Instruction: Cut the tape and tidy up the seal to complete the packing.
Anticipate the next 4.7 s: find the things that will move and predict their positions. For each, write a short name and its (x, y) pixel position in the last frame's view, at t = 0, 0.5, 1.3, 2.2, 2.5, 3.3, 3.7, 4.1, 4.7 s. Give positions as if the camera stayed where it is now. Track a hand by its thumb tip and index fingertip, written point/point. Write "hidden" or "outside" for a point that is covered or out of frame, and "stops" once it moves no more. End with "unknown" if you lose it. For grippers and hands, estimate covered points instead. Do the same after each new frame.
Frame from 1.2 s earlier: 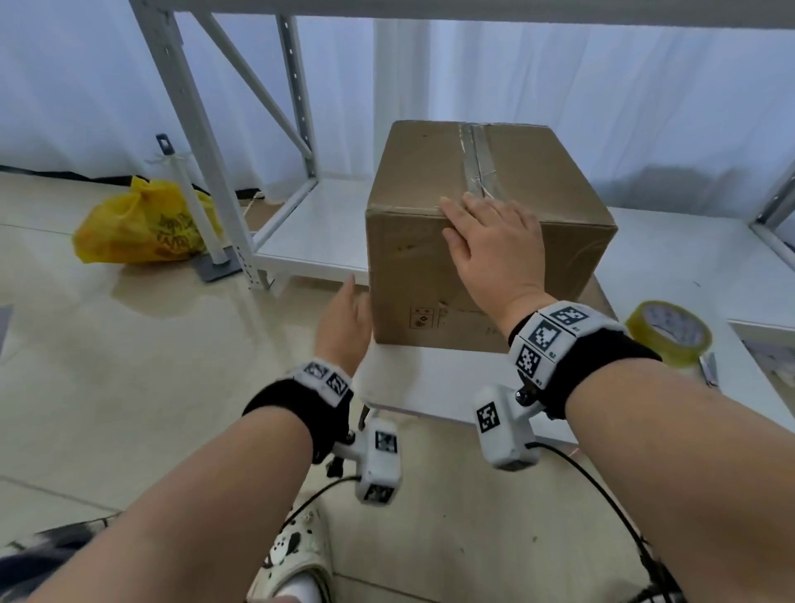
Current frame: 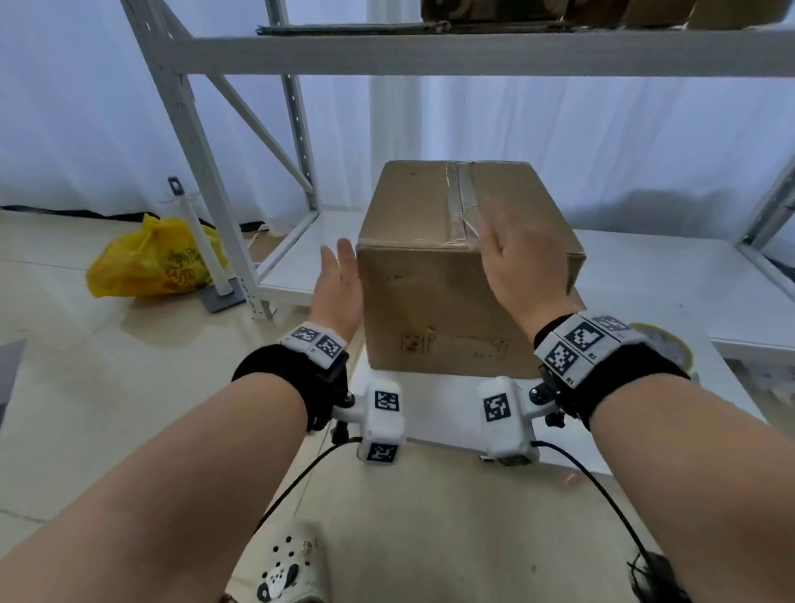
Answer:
large brown cardboard box: (462, 265) (434, 253) (425, 277) (462, 296) (476, 318) (419, 282) (449, 247) (471, 239) (484, 245)
left hand: (348, 242)/(335, 247) (331, 227)/(330, 253) (261, 140)/(295, 185) (393, 245)/(325, 223) (395, 198)/(355, 135) (313, 162)/(311, 181) (304, 160)/(322, 139) (445, 122)/(411, 145) (420, 122)/(385, 133)
right hand: (487, 214)/(484, 204) (503, 215)/(514, 227) (556, 142)/(533, 185) (553, 228)/(605, 238) (647, 142)/(620, 206) (556, 224)/(549, 128) (538, 176)/(541, 96) (487, 144)/(503, 140) (512, 138)/(536, 136)

